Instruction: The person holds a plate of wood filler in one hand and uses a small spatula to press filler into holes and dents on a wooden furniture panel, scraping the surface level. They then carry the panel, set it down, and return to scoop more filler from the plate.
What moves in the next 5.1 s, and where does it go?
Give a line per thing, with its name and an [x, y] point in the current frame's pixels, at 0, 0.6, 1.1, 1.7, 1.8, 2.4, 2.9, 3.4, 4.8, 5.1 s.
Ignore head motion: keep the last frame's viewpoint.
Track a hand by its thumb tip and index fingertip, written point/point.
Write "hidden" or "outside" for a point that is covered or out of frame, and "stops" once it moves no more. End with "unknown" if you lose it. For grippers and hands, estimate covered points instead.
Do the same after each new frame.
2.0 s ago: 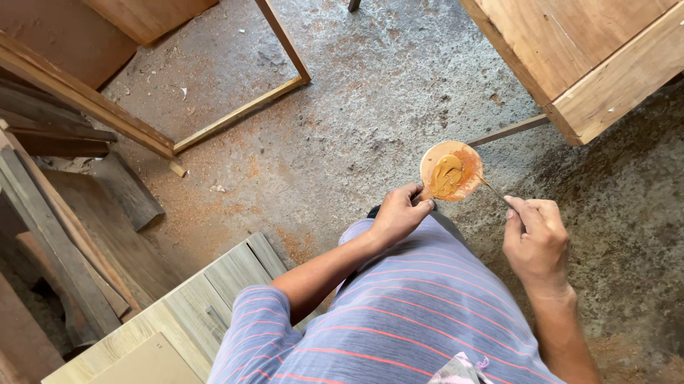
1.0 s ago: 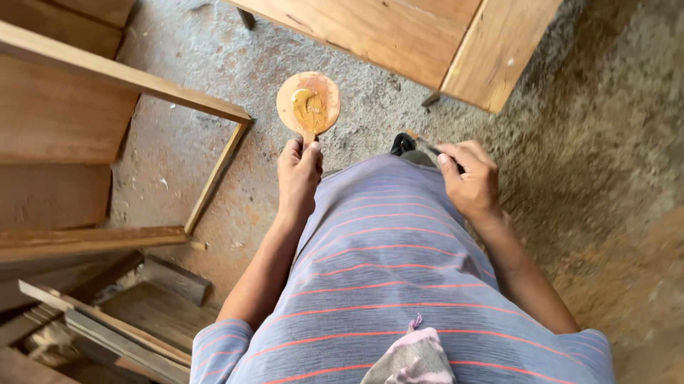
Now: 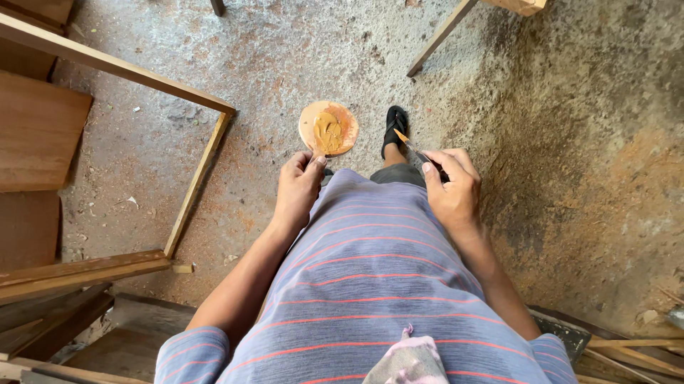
round wooden filler plate with handle: [328, 129] [330, 126] [373, 51] outside outside outside outside outside outside outside
narrow metal spatula: [419, 154] [404, 141] [387, 90] outside outside outside outside outside outside outside
left hand: [322, 158]/[323, 165] [322, 160]/[324, 163] [368, 100]/[369, 85] outside outside outside outside outside outside outside
right hand: [428, 165]/[428, 152] [417, 156]/[415, 144] [374, 94]/[372, 105] outside outside outside outside outside outside outside

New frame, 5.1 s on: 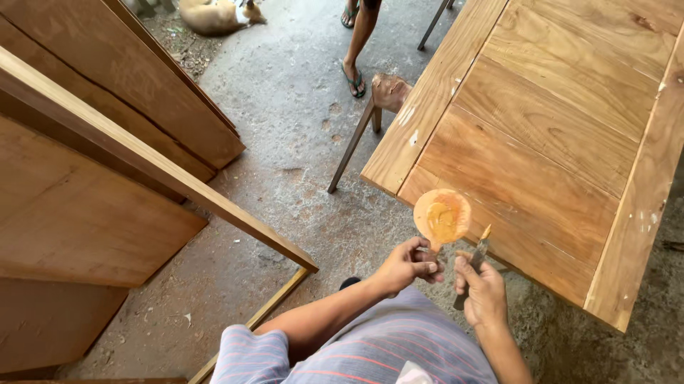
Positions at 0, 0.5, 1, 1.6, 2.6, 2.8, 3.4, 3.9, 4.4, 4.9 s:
round wooden filler plate with handle: [441, 218] [423, 212] [424, 246] [444, 238] [484, 297] [482, 294] [410, 231] [441, 235] [512, 233] [508, 230]
narrow metal spatula: [474, 263] [481, 244] [515, 271] [589, 330] [531, 334] [521, 321] [500, 309] [501, 309] [486, 284] [488, 267]
left hand: [431, 264]/[433, 253] [412, 242]/[403, 244] [397, 252]/[396, 245] [421, 246]/[430, 236] [470, 327]/[460, 324] [467, 323]/[458, 318] [394, 256]/[387, 256] [431, 256]/[422, 251] [514, 230]/[511, 221] [503, 226]/[501, 220]
right hand: [461, 262]/[458, 258] [476, 258]/[473, 249] [511, 282]/[507, 278] [575, 322]/[575, 318] [540, 345]/[539, 334] [533, 338]/[529, 326] [502, 317]/[503, 308] [502, 312]/[507, 305] [494, 283]/[501, 278] [499, 262]/[509, 265]

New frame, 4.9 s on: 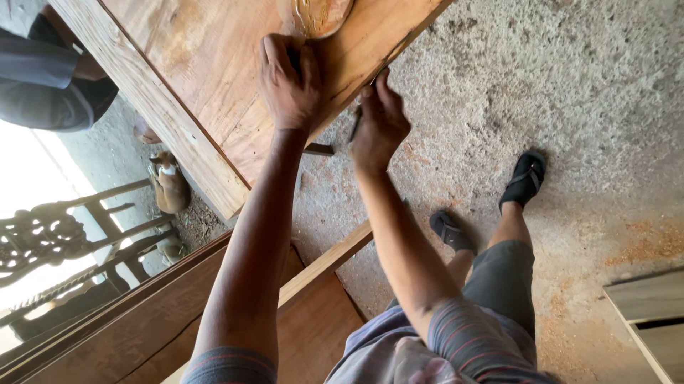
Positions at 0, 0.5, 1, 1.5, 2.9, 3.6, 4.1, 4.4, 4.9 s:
round wooden filler plate with handle: [317, 13] [317, 12] [319, 12] [316, 13] outside outside outside outside outside
narrow metal spatula: [374, 81] [397, 63] [387, 74] [416, 59] [438, 44] [471, 24] [459, 9] [468, 8] [470, 11]
left hand: [308, 26]/[293, 28] [308, 32]/[295, 36] [309, 32]/[296, 36] [307, 30]/[293, 33] [309, 31]/[297, 32] [312, 30]/[296, 29] [320, 35]/[301, 34] [327, 42]/[308, 42] [331, 44]/[314, 47]
right hand: [369, 58]/[387, 31] [387, 43]/[396, 7] [385, 57]/[386, 28] [413, 44]/[399, 21] [436, 19]/outside [484, 16]/outside [485, 5]/outside [498, 1]/outside [476, 2]/outside

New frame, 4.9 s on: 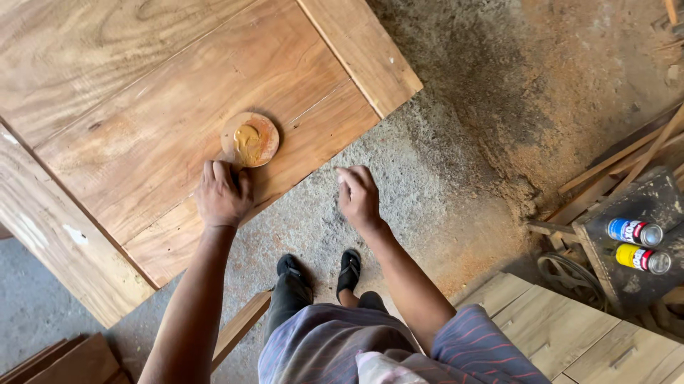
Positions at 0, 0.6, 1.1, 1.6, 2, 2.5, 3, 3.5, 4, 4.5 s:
narrow metal spatula: [341, 177] [330, 112] [342, 114] [342, 114] [342, 114] [342, 114] [342, 114] hidden hidden hidden
left hand: [244, 172]/[229, 172] [242, 168]/[230, 165] [264, 135]/[235, 137] [515, 27]/[509, 31] outside outside [487, 51]/[483, 42] [444, 27]/[435, 30] outside outside
right hand: [342, 172]/[338, 161] [326, 112]/[321, 95] [517, 127]/[522, 110] [640, 51]/[652, 34] [619, 17]/[623, 7] [614, 15]/[617, 3] [586, 55]/[586, 43] outside outside outside

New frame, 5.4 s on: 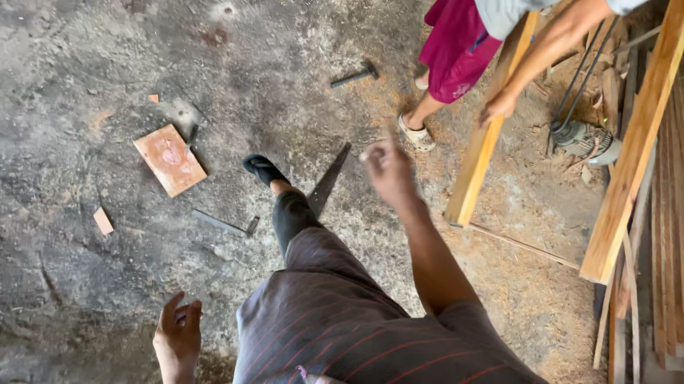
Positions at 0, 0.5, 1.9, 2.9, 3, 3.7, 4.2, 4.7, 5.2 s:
left hand: [194, 304]/[180, 294] [156, 200]/[142, 195] [232, 304]/[246, 311] outside outside outside outside outside outside
right hand: [367, 153]/[381, 121] outside [198, 210]/[186, 211] outside outside outside outside outside outside

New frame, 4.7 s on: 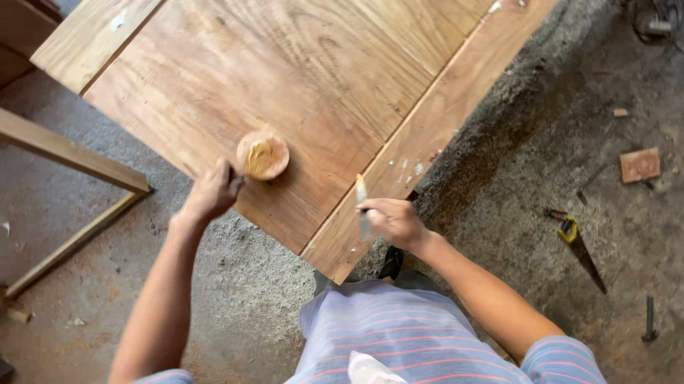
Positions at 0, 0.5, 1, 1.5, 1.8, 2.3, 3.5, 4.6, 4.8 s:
round wooden filler plate with handle: [262, 157] [411, 158] [543, 154] outside outside outside [651, 158] [645, 157] [642, 159]
narrow metal spatula: [363, 208] [546, 209] [657, 229] outside outside outside [683, 173] [678, 166] [674, 163]
left hand: [244, 174]/[234, 169] [401, 197]/[397, 200] [513, 180]/[510, 182] outside/[683, 145] outside outside [642, 165]/[640, 166] [636, 162]/[632, 165] [632, 162]/[628, 165]
right hand: [371, 212]/[363, 207] [531, 230]/[539, 211] [629, 244]/[631, 240] outside outside outside [671, 176]/[678, 171] [665, 171]/[672, 165] [659, 169]/[666, 163]

